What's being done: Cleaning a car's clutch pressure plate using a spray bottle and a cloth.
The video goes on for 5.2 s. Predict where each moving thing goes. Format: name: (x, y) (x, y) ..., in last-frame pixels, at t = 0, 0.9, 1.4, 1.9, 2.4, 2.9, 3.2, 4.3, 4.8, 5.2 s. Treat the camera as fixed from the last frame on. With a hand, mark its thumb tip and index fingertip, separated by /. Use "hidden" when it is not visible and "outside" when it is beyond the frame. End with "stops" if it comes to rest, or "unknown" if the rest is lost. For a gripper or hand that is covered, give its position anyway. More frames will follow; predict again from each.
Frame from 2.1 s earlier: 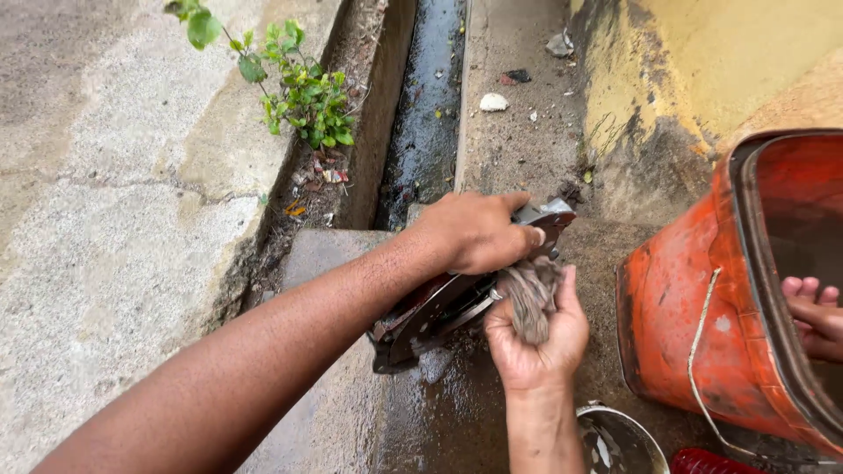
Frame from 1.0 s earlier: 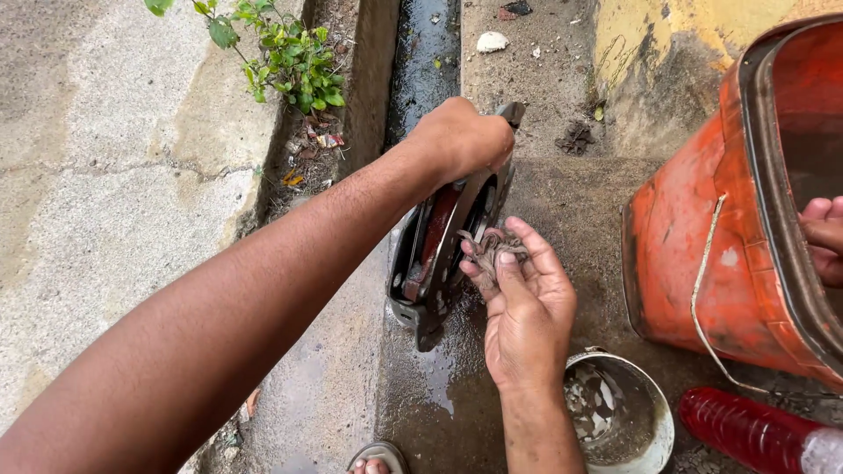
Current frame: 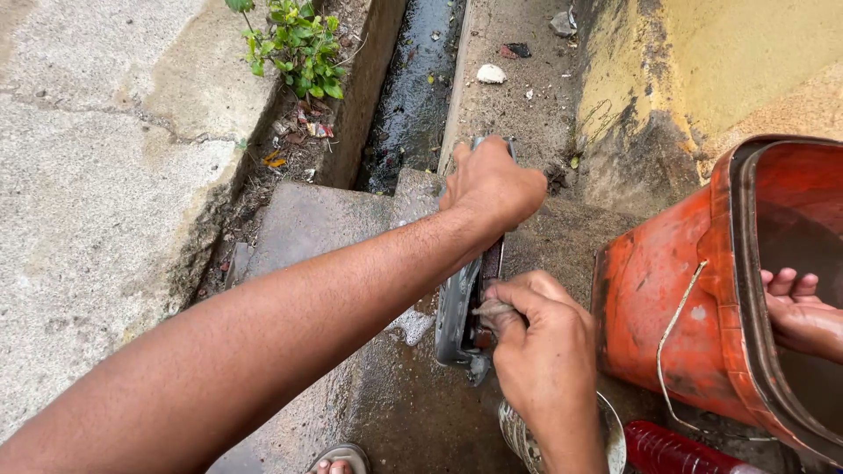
dark metal clutch pressure plate: (472, 276) (467, 270) (471, 269) (510, 274) (534, 278) (522, 281) (535, 273) (520, 273) (595, 299) (536, 299)
small dirty grey-brown cloth: (491, 313) (490, 320) (488, 259) (559, 218) (509, 260) (514, 255) (508, 247) (530, 259) (634, 309) (614, 311)
left hand: (535, 180)/(506, 158) (521, 141)/(501, 159) (526, 134)/(493, 184) (576, 179)/(558, 194) (579, 196)/(555, 186) (507, 265)/(550, 213) (516, 257)/(553, 210) (480, 253)/(535, 217) (610, 345)/(576, 266) (559, 260)/(512, 247)
right hand: (497, 307)/(492, 289) (485, 311)/(489, 291) (493, 268)/(495, 242) (544, 225)/(547, 213) (512, 261)/(516, 247) (518, 260)/(530, 241) (516, 251)/(523, 238) (528, 251)/(544, 250) (647, 300)/(656, 283) (601, 288)/(594, 279)

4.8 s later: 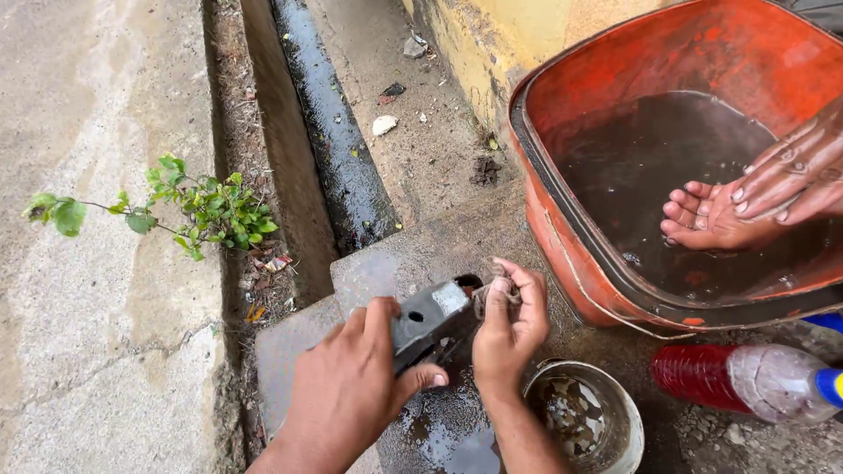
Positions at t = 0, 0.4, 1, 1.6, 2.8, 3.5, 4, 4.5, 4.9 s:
dark metal clutch pressure plate: (415, 336) (389, 358) (343, 356) (314, 374) (331, 360) (328, 355) (341, 353) (353, 350) (337, 310)
small dirty grey-brown cloth: (493, 298) (474, 314) (307, 372) hidden (363, 306) (344, 347) (371, 337) (394, 329) (410, 323)
left hand: (445, 372)/(388, 316) (372, 319)/(353, 322) (308, 283)/(341, 302) (267, 264)/(325, 310) (314, 285)/(331, 316) (309, 281)/(320, 316) unknown
right hand: (498, 282)/(495, 262) (449, 302)/(441, 296) (311, 397)/(297, 389) (296, 348)/(282, 329) (364, 306)/(362, 293) (344, 332)/(342, 327) unknown

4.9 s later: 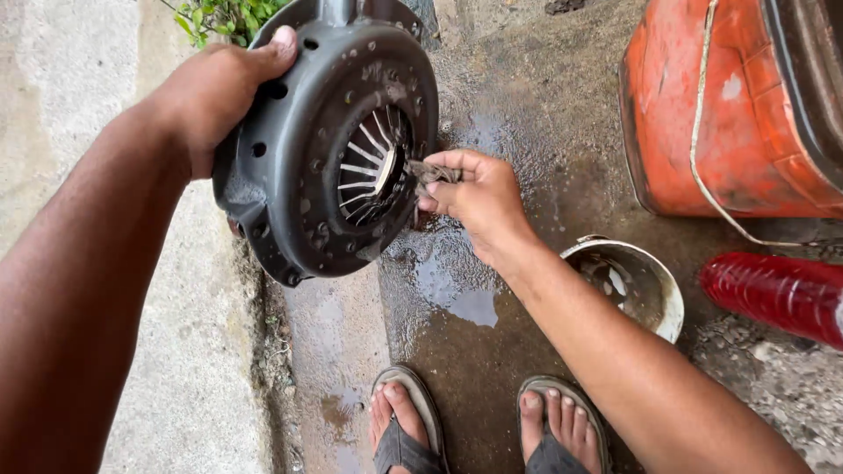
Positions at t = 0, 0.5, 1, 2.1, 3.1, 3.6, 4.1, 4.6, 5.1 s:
dark metal clutch pressure plate: (336, 142) (324, 143) (327, 150) (328, 147) (335, 146) (339, 144) (336, 145) (353, 152) (364, 189)
small dirty grey-brown cloth: (432, 178) (388, 76) (350, 29) (420, 81) (447, 96) (441, 89) (430, 72) (431, 37) (462, 35)
left hand: (289, 43)/(309, 95) (274, 77)/(293, 130) (279, 88)/(287, 141) (315, 155)/(295, 128) (297, 153)/(246, 113) (298, 153)/(250, 110) (298, 151)/(249, 110) (329, 170)/(278, 131) (362, 164)/(392, 131)
right hand: (429, 183)/(423, 161) (371, 85)/(372, 72) (364, 39)/(355, 14) (406, 89)/(417, 81) (437, 89)/(433, 84) (439, 86)/(433, 86) (420, 81)/(421, 58) (450, 21)/(438, 26) (482, 13)/(460, 31)

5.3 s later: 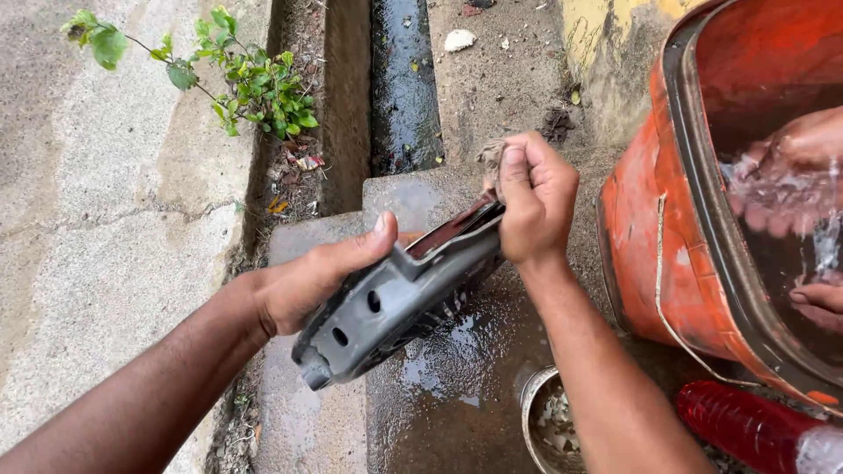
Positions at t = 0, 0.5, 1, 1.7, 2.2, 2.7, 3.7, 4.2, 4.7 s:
dark metal clutch pressure plate: (402, 292) (376, 289) (368, 287) (340, 291) (355, 270) (354, 262) (363, 268) (356, 282) (353, 282)
small dirty grey-brown cloth: (491, 163) (443, 190) (386, 196) (377, 221) (439, 245) (452, 234) (445, 193) (384, 203) (376, 220)
left hand: (392, 231)/(426, 273) (387, 328)/(388, 271) (405, 287)/(371, 230) (369, 173)/(387, 202) (365, 170)/(372, 205) (347, 167)/(350, 197) (378, 269)/(366, 231) (377, 285)/(365, 245) (376, 294)/(367, 251)
right hand: (515, 146)/(494, 161) (446, 188)/(443, 180) (395, 216)/(392, 205) (374, 237)/(378, 213) (438, 180)/(435, 174) (457, 199)/(454, 203) (456, 187)/(436, 180) (390, 200)/(402, 199) (389, 229)/(388, 233)

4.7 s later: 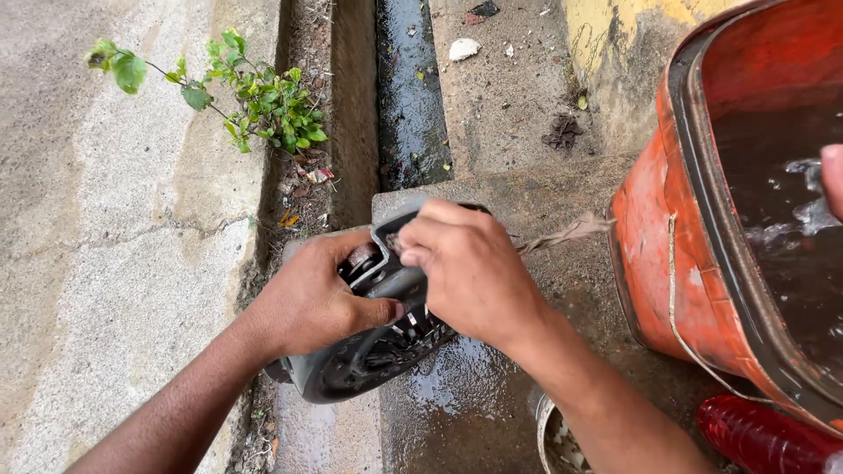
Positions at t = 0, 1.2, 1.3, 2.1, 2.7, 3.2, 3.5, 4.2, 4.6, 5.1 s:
dark metal clutch pressure plate: (375, 309) (384, 313) (394, 313) (447, 359) (405, 330) (370, 331) (362, 345) (354, 351) (375, 355) (386, 342)
small dirty grey-brown cloth: (398, 245) (454, 244) (460, 244) (510, 260) (471, 238) (443, 261) (475, 258) (453, 273) (418, 294) (463, 250)
left hand: (400, 322)/(389, 276) (395, 328)/(392, 287) (385, 335)/(394, 285) (474, 351)/(465, 328) (427, 353)/(419, 316) (393, 363)/(398, 309) (377, 375)/(380, 313) (376, 383)/(397, 321) (385, 377)/(395, 308) (377, 366)/(387, 317)
right hand: (411, 254)/(411, 258) (434, 257)/(428, 255) (476, 228)/(466, 231) (532, 252)/(525, 246) (469, 253)/(478, 235) (458, 254)/(446, 247) (479, 271)/(481, 265) (397, 308)/(379, 300) (444, 311)/(429, 288) (480, 262)/(474, 251)

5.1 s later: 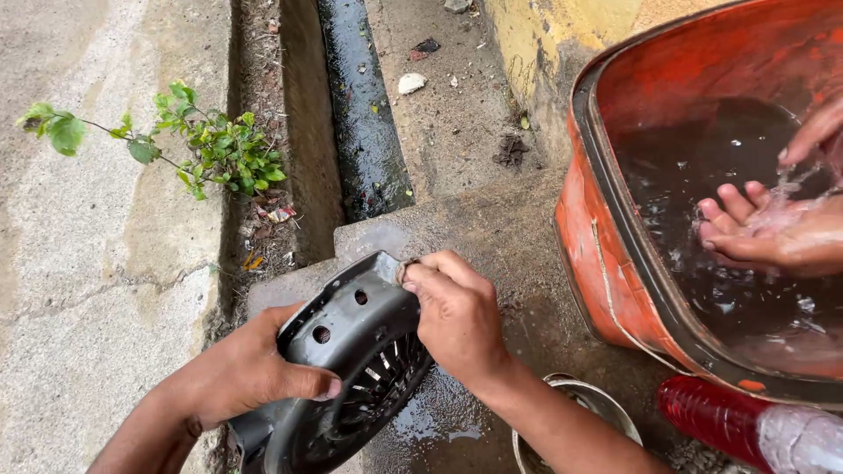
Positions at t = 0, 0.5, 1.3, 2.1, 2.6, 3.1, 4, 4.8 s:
dark metal clutch pressure plate: (342, 369) (343, 372) (336, 404) (378, 347) (361, 335) (360, 337) (344, 333) (339, 326)
small dirty grey-brown cloth: (406, 273) (438, 280) (432, 279) (456, 211) (430, 248) (430, 263) (383, 270) (447, 276)
left hand: (333, 391)/(344, 345) (330, 394)/(327, 351) (368, 325)/(368, 365) (405, 361)/(377, 294) (362, 349)/(392, 279) (345, 352)/(378, 287) (293, 352)/(347, 302) (295, 292)/(331, 268)
right hand: (423, 282)/(416, 272) (445, 288)/(433, 279) (439, 271)/(437, 272) (464, 204)/(459, 199) (446, 253)/(430, 239) (415, 255)/(411, 243) (388, 279)/(378, 251) (457, 282)/(452, 271)

